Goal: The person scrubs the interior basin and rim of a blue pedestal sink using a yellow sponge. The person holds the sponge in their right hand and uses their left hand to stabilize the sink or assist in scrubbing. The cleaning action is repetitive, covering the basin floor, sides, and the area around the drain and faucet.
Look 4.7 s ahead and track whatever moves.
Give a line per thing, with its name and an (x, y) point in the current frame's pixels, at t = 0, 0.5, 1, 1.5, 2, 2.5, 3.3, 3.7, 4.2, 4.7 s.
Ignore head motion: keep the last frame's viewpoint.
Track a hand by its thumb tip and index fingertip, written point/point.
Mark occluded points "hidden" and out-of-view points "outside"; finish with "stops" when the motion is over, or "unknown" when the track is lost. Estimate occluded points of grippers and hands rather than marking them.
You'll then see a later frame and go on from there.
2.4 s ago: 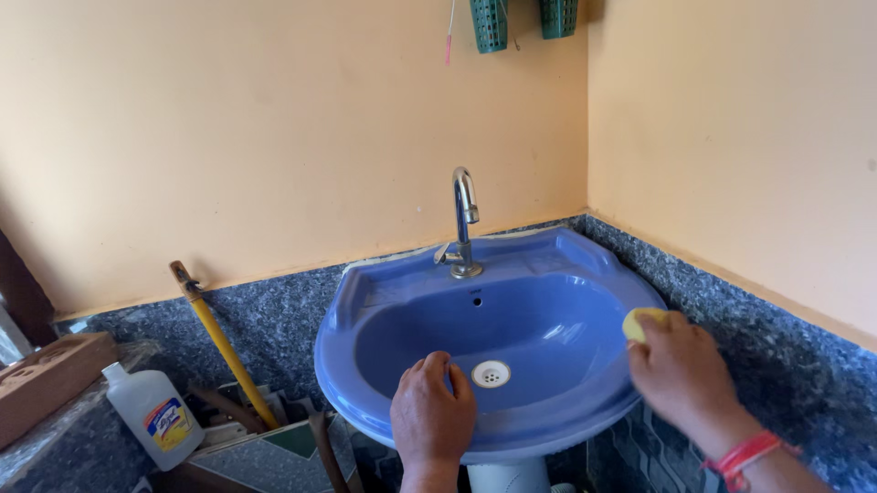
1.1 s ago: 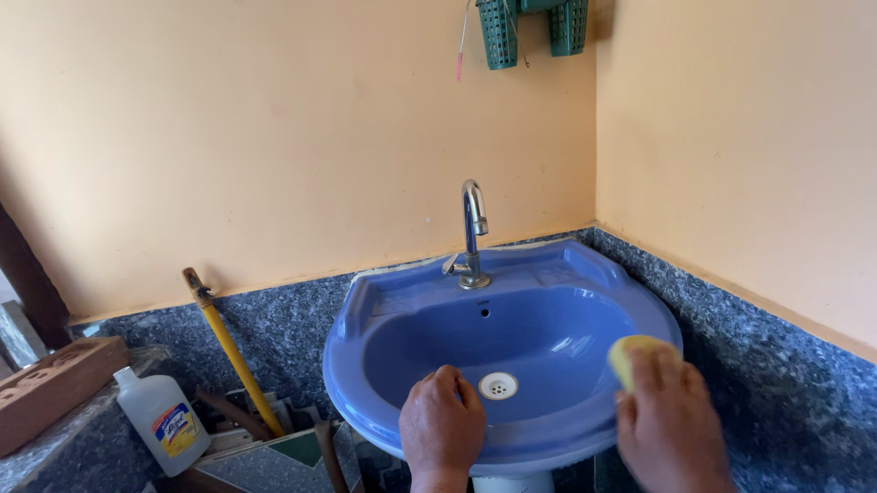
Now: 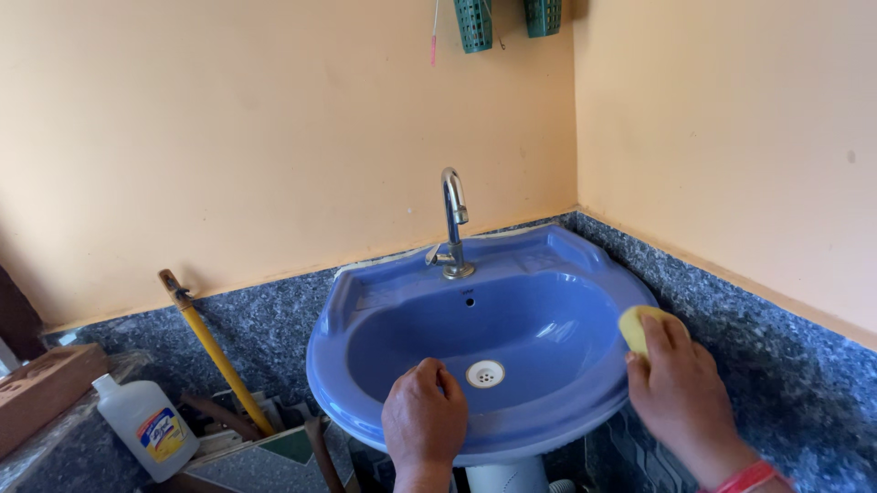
yellow sponge: (645, 331) (608, 347) (544, 400) (608, 341) (616, 341) (547, 397) (577, 375) (577, 373) (530, 413) (565, 379)
right hand: (635, 356)/(647, 314) (600, 392)/(597, 347) (576, 442)/(540, 401) (609, 361)/(602, 317) (611, 372)/(605, 334) (559, 449)/(543, 393) (580, 425)/(578, 369) (585, 418)/(578, 366) (554, 464)/(527, 417) (589, 421)/(568, 376)

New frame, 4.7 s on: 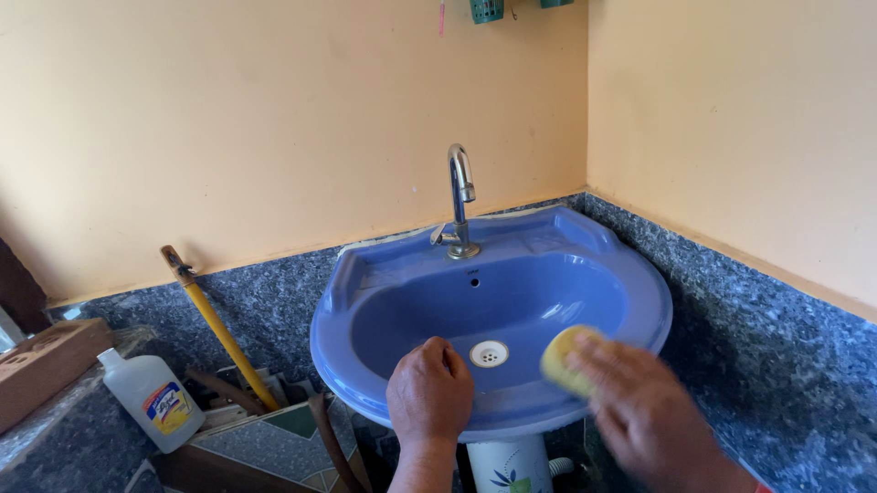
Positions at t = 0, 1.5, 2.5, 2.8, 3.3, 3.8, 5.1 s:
yellow sponge: (574, 359) (567, 381) (646, 336) (539, 399) (580, 358) (626, 326) (638, 310)
right hand: (597, 401)/(578, 356) (575, 431)/(564, 384) (643, 367)/(652, 320) (551, 447)/(541, 392) (595, 399)/(584, 350) (623, 359)/(617, 318) (639, 344)/(630, 305)

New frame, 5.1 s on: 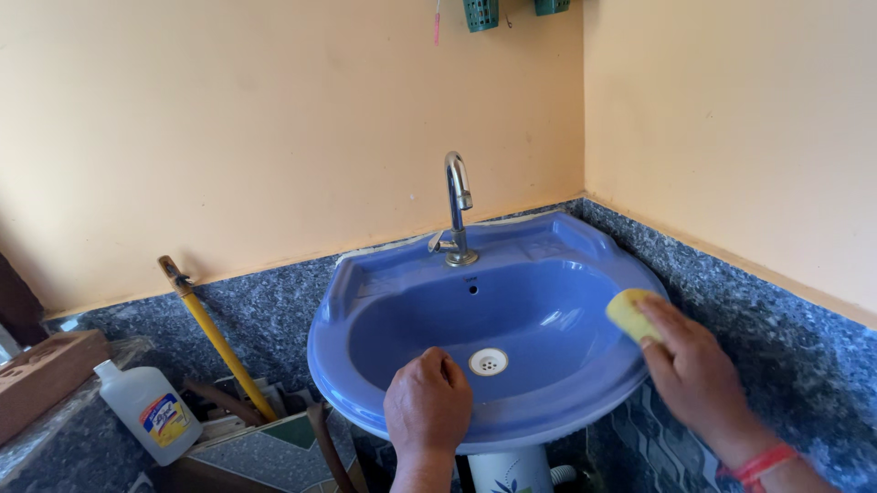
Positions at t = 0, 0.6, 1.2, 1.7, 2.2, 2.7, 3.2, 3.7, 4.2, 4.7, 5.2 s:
yellow sponge: (636, 315) (570, 387) (641, 309) (675, 292) (645, 320) (623, 328) (608, 358) (598, 364) (605, 333) (633, 304) (649, 290)
left hand: (445, 361)/(447, 378) (448, 359)/(450, 372) (580, 357)/(557, 365) (572, 374)/(557, 365) (576, 368)/(566, 375) (561, 365)/(552, 360) (564, 369)/(554, 358) (561, 361)/(550, 338) (557, 363)/(547, 338) (559, 358)/(546, 330) (564, 357)/(552, 338)
right hand: (637, 349)/(628, 309) (601, 415)/(582, 369) (644, 337)/(632, 300) (677, 311)/(676, 275) (658, 346)/(645, 311) (640, 349)/(619, 322) (635, 372)/(609, 338) (618, 391)/(596, 354) (626, 352)/(605, 324) (642, 321)/(626, 289) (655, 304)/(640, 274)

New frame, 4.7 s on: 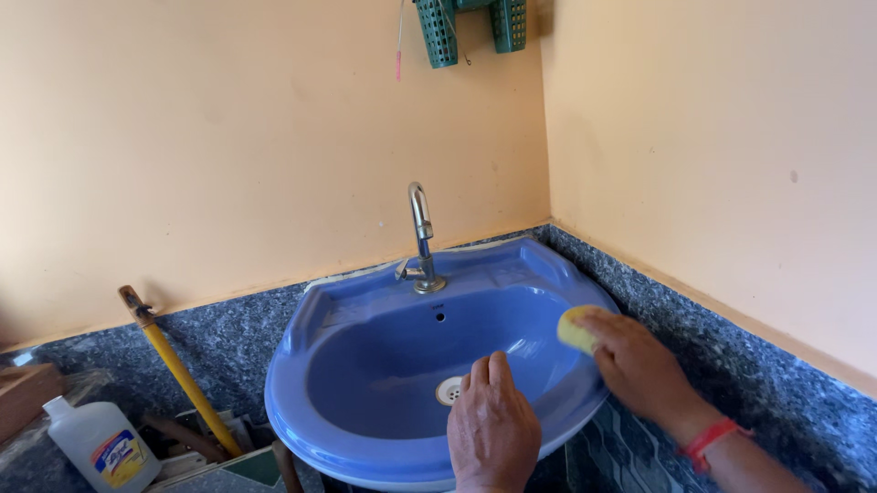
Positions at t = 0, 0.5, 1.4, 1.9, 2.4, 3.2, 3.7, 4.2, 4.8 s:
yellow sponge: (584, 329) (600, 314) (592, 324) (575, 356) (515, 415) (523, 389) (533, 395) (542, 400) (549, 383)
left hand: (509, 388)/(497, 359) (514, 387)/(503, 367) (514, 382)/(505, 378) (515, 377)/(508, 383) (437, 389)/(428, 385) (423, 391)/(426, 402) stops
right hand: (593, 346)/(577, 313) (605, 328)/(591, 298) (596, 342)/(581, 310) (585, 379)/(568, 347) (529, 461)/(507, 410) (529, 427)/(514, 380) (578, 412)/(524, 379) (526, 407)/(544, 367) (536, 386)/(546, 338)

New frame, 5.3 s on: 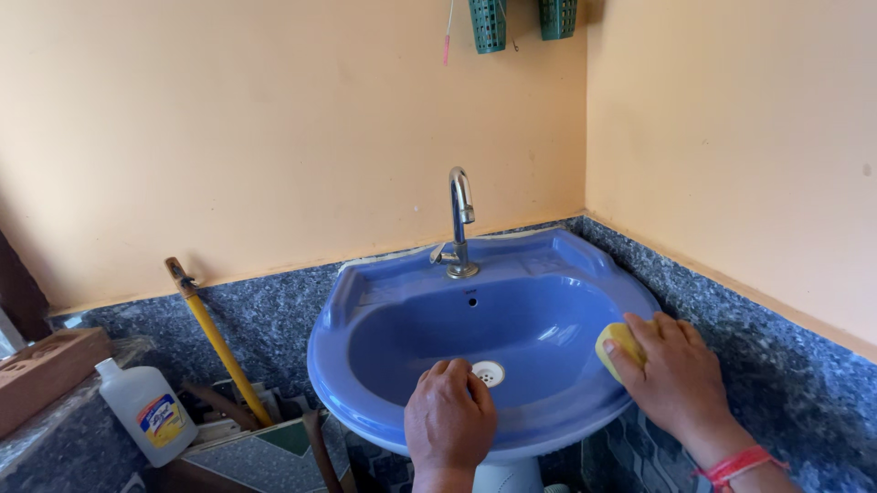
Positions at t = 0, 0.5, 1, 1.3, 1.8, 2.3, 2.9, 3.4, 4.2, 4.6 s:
yellow sponge: (622, 351) (613, 371) (574, 404) (622, 361) (591, 383) (541, 434) (602, 364) (598, 373) (592, 367) (595, 358)
right hand: (609, 345)/(628, 315) (601, 371)/(625, 328) (560, 413)/(581, 352) (607, 355)/(633, 322) (582, 388)/(602, 338) (536, 436)/(519, 396) (582, 364)/(603, 332) (584, 375)/(601, 331) (576, 370)/(599, 332) (581, 356)/(605, 325)

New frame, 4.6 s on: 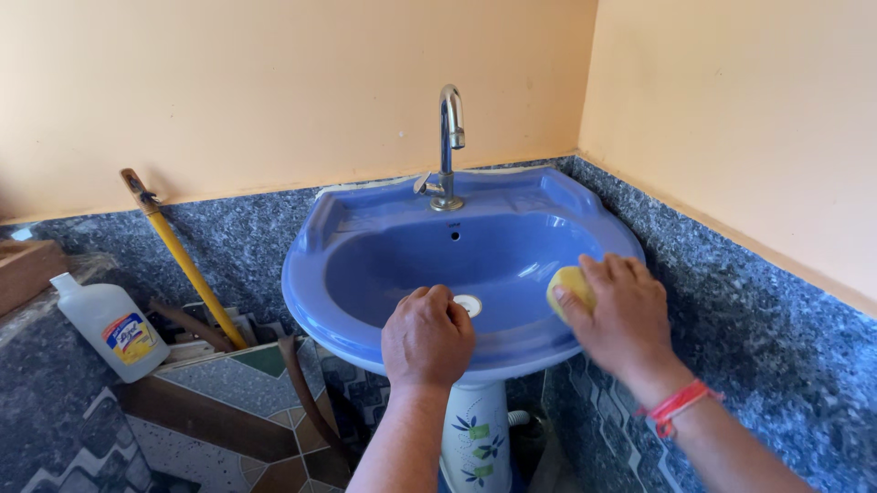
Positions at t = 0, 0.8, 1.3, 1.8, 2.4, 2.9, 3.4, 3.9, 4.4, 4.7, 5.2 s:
yellow sponge: (573, 293) (582, 296) (555, 320) (507, 370) (566, 310) (569, 296) (568, 302) (532, 332) (513, 366) (539, 327) (515, 359)
right hand: (560, 290)/(585, 262) (567, 289)/(585, 253) (535, 322)/(559, 275) (493, 401)/(497, 328) (551, 308)/(568, 263) (553, 293)/(577, 256) (551, 298)/(576, 260) (519, 339)/(536, 287) (498, 384)/(509, 316) (523, 335)/(542, 284) (503, 370)/(510, 310)

